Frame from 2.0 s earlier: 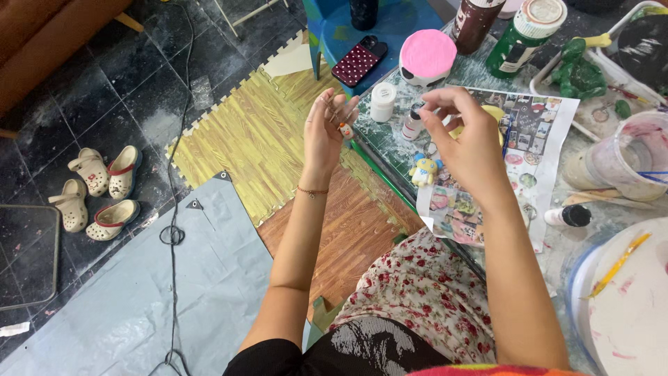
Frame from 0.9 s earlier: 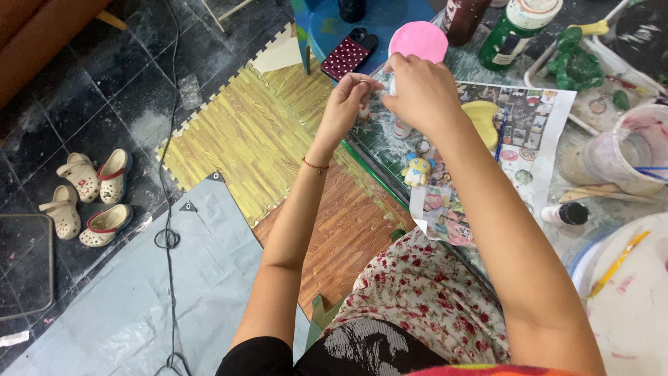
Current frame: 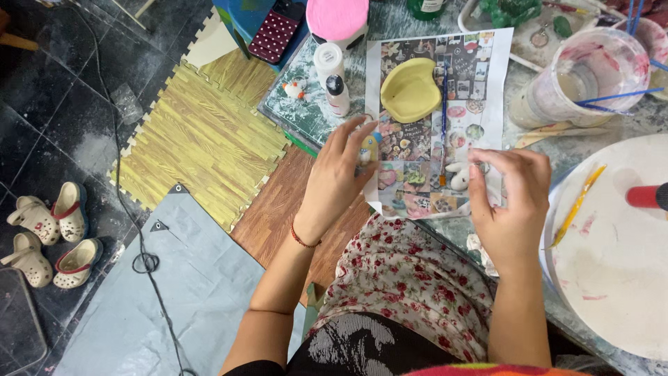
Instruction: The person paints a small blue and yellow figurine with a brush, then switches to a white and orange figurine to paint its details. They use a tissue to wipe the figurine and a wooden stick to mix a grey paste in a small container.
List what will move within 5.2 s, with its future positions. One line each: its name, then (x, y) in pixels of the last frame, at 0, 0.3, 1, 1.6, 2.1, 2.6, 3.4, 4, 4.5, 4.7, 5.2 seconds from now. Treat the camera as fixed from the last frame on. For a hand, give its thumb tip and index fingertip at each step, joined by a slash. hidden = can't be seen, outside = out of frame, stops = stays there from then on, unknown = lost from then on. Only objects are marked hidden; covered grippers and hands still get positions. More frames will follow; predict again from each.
blue and yellow figurine: (367, 149) (363, 151) (347, 143) (335, 151) stops
yellow clay dish: (410, 90) (410, 90) (410, 90) (404, 82) (414, 63) (414, 63) (413, 75) stops
round white turntable: (618, 245) (618, 245) (618, 245) (618, 245) (618, 245) (618, 245) (618, 245) (618, 245) (618, 245) (618, 245) (629, 257)
left hand: (377, 167)/(373, 124) (374, 165)/(370, 126) (358, 155)/(349, 109) (387, 198)/(391, 170) (387, 203)/(387, 179) (383, 202)/(383, 176) (403, 198)/(401, 178) (516, 201)/(517, 190) (615, 284)/(615, 274) (637, 289)/(641, 278) (596, 240)/(645, 221)
right hand: (470, 168)/(475, 159) (462, 176)/(469, 157) (409, 189)/(414, 166) (400, 118)/(424, 38) (405, 91)/(454, 14) (398, 90)/(449, 9) (399, 139)/(425, 87) (533, 217)/(558, 186) outside (666, 351)/outside outside

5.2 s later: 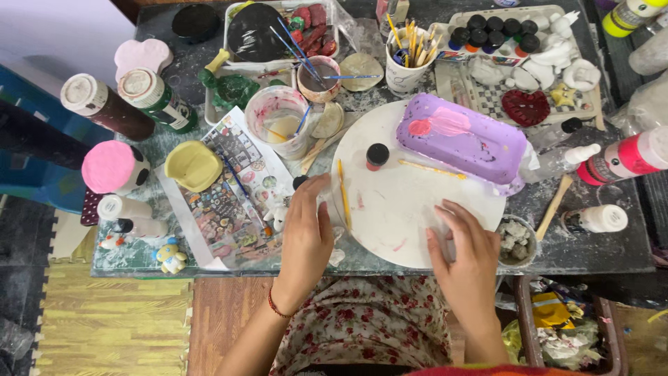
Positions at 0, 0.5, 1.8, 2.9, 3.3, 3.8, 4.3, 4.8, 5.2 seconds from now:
left hand: (323, 205)/(324, 180) (321, 223)/(334, 191) (344, 255)/(360, 237) (364, 280)/(370, 266) (296, 263)/(289, 255) (263, 259)/(254, 256) (239, 246)/(237, 232) (324, 205)/(319, 194) (481, 171)/(488, 161)
right hand: (427, 235)/(440, 209) (432, 241)/(440, 222) (463, 247)/(463, 231) (437, 240)/(432, 227) (419, 218)/(416, 211) (405, 188)/(405, 181) (397, 176)/(405, 171) (617, 203)/(633, 195) (654, 193)/(660, 185)

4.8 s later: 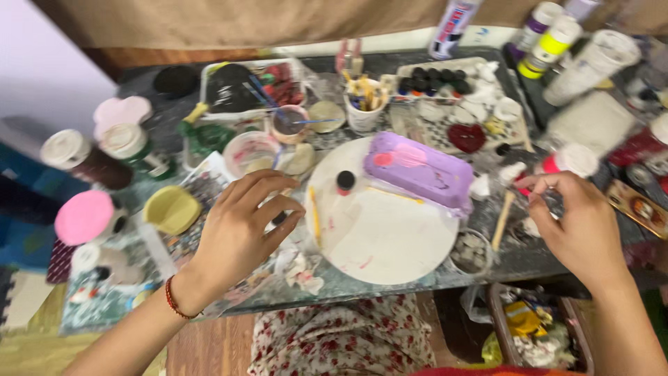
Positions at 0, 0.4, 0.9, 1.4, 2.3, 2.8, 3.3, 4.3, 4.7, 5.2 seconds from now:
left hand: (296, 216)/(291, 207) (424, 180)/(428, 172) (491, 198)/(504, 185) (490, 204)/(503, 184) (471, 173)/(525, 154) (318, 137)/(341, 111) (229, 127)/(225, 126) (265, 117)/(263, 117) (335, 89)/(339, 78) (428, 93)/(434, 86)
right hand: (532, 198)/(541, 190) (559, 189)/(562, 182) (572, 230)/(581, 229) (561, 240)/(583, 231) (540, 196)/(550, 195) (379, 157)/(387, 149) (291, 144)/(299, 135) (320, 84)/(328, 87) (384, 73)/(394, 75) (445, 102)/(452, 81)

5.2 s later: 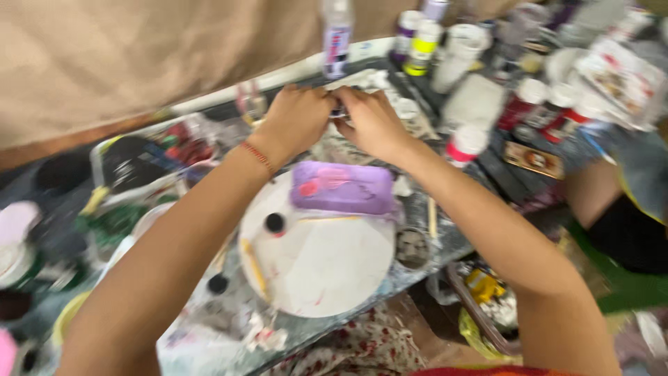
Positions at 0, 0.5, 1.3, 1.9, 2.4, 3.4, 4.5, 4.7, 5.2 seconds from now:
small metal key ring: hidden hidden hidden hidden hidden (262, 121) (296, 157) (328, 189) (377, 255)
left hand: (321, 118)/(325, 110) (322, 135)/(369, 114) (268, 126)/(270, 122) (267, 114)/(268, 104) (259, 115)/(256, 116) (251, 119)/(252, 122) (280, 159)/(289, 144) (300, 197)/(309, 185) (363, 263)/(360, 249)
right hand: (338, 123)/(336, 103) (371, 121)/(375, 110) (358, 127)/(361, 121) (278, 126)/(276, 112) (265, 125)/(271, 118) (261, 131)/(268, 124) (310, 163)/(306, 154) (339, 198)/(335, 186) (381, 262)/(385, 249)

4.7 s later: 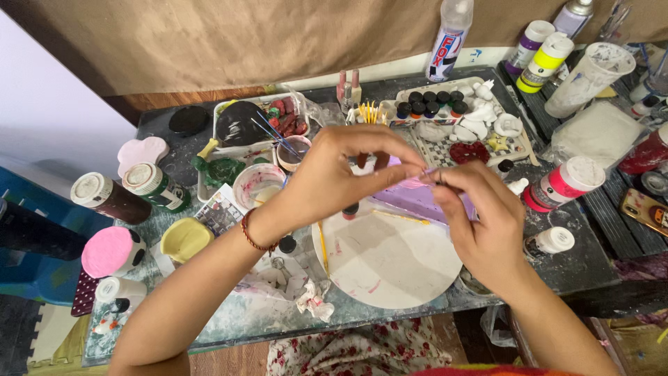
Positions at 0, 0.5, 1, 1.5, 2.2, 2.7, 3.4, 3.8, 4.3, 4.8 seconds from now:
small metal key ring: (431, 174) (458, 253) (468, 271) (471, 294) (475, 322) (488, 320) (507, 319) (502, 314) (492, 319) (496, 330)
left hand: (404, 174)/(416, 165) (445, 254)/(446, 239) (440, 273)/(460, 254) (459, 288)/(465, 281) (469, 308)/(475, 316) (461, 295)/(469, 301) (497, 314)/(501, 308) (492, 313)/(492, 299) (479, 320)/(482, 305) (484, 331)/(486, 322)
right hand: (436, 187)/(437, 175) (456, 264)/(465, 252) (470, 278)/(474, 269) (478, 304)/(477, 296) (486, 327)/(469, 338) (507, 314)/(489, 321) (514, 335)/(514, 323) (506, 330)/(515, 322) (494, 335)/(499, 321) (503, 348)/(504, 331)

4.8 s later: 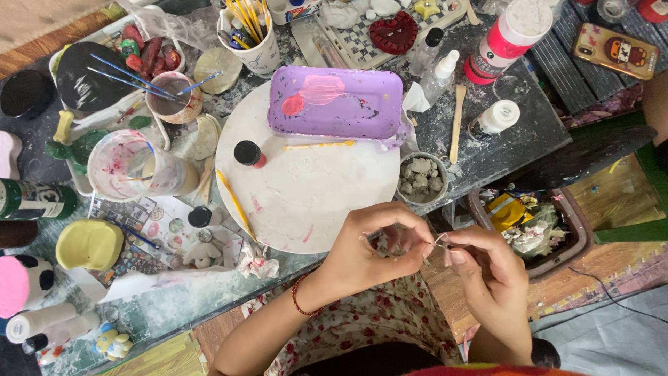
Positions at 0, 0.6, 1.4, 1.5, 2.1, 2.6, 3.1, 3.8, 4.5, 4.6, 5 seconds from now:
small metal key ring: (440, 243) (487, 209) (666, 252) (633, 244) (508, 230) (479, 231) (471, 169) hidden hidden hidden hidden
left hand: (425, 253)/(425, 244) (426, 209)/(422, 202) (581, 229)/(608, 220) (587, 241)/(618, 224) (492, 236)/(499, 235) (457, 238)/(469, 234) (437, 203)/(440, 195) (392, 199)/(398, 171) (161, 294)/(125, 270) (144, 318)/(123, 307) (152, 353)/(141, 347)
right hand: (453, 255)/(452, 238) (492, 224)/(497, 211) (663, 261)/outside (632, 258)/(649, 254) (519, 238)/(520, 228) (491, 236)/(489, 224) (479, 172)/(477, 148) (406, 174)/(388, 144) (186, 299)/(147, 275) (175, 314)/(139, 296) (169, 333)/(151, 322)

